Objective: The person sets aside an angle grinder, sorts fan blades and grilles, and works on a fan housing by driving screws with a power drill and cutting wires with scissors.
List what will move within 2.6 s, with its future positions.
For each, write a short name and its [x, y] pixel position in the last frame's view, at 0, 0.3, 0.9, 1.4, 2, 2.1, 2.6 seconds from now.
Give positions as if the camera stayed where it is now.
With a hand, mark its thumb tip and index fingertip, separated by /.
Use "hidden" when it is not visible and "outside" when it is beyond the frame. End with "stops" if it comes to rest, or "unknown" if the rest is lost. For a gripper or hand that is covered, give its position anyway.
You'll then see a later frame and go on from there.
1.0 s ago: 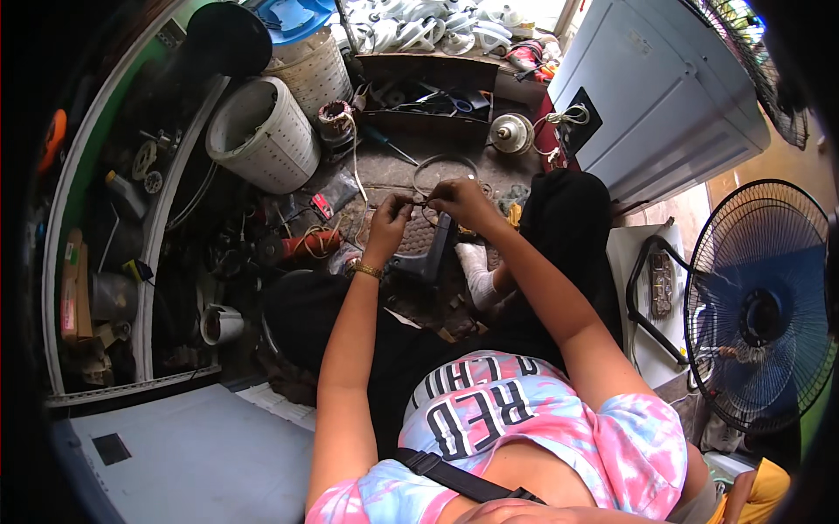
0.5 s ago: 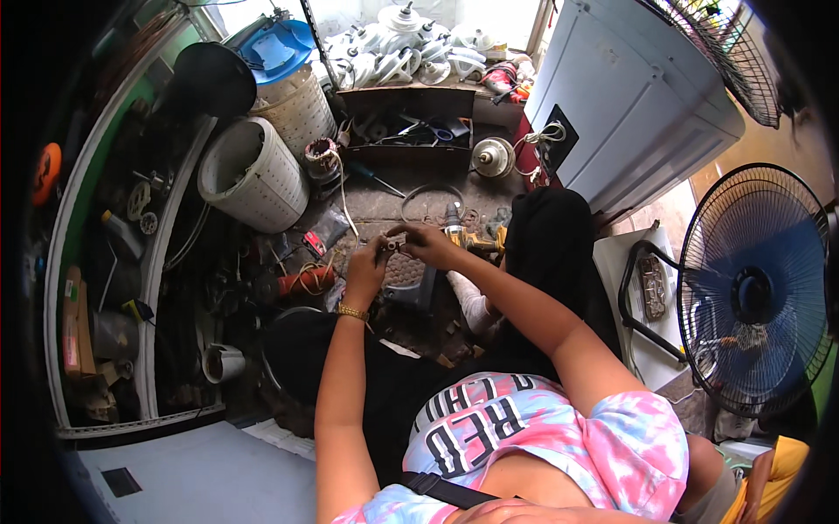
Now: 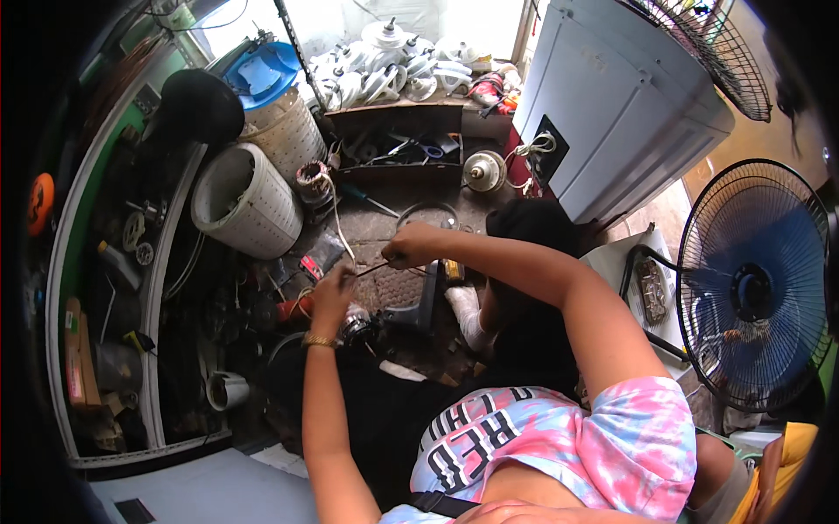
short thin black wire sleeve: [371, 269] [270, 267] [346, 258] [306, 219] hidden hidden hidden
long black wire sleeve: hidden hidden [420, 49] [331, 154] [310, 221] [307, 216] [309, 225]
left hand: [354, 274]/[351, 271] [292, 258]/[290, 257] [346, 268]/[346, 264] [311, 223]/[306, 218] [309, 236]/[305, 229] [309, 254]/[309, 250] [322, 262]/[336, 255]
right hand: [399, 262]/[399, 255] [422, 217]/[411, 200] [434, 37]/[433, 33] [343, 123]/[342, 124] [313, 228]/[309, 210] [319, 200]/[317, 192] [315, 162]/[319, 157]

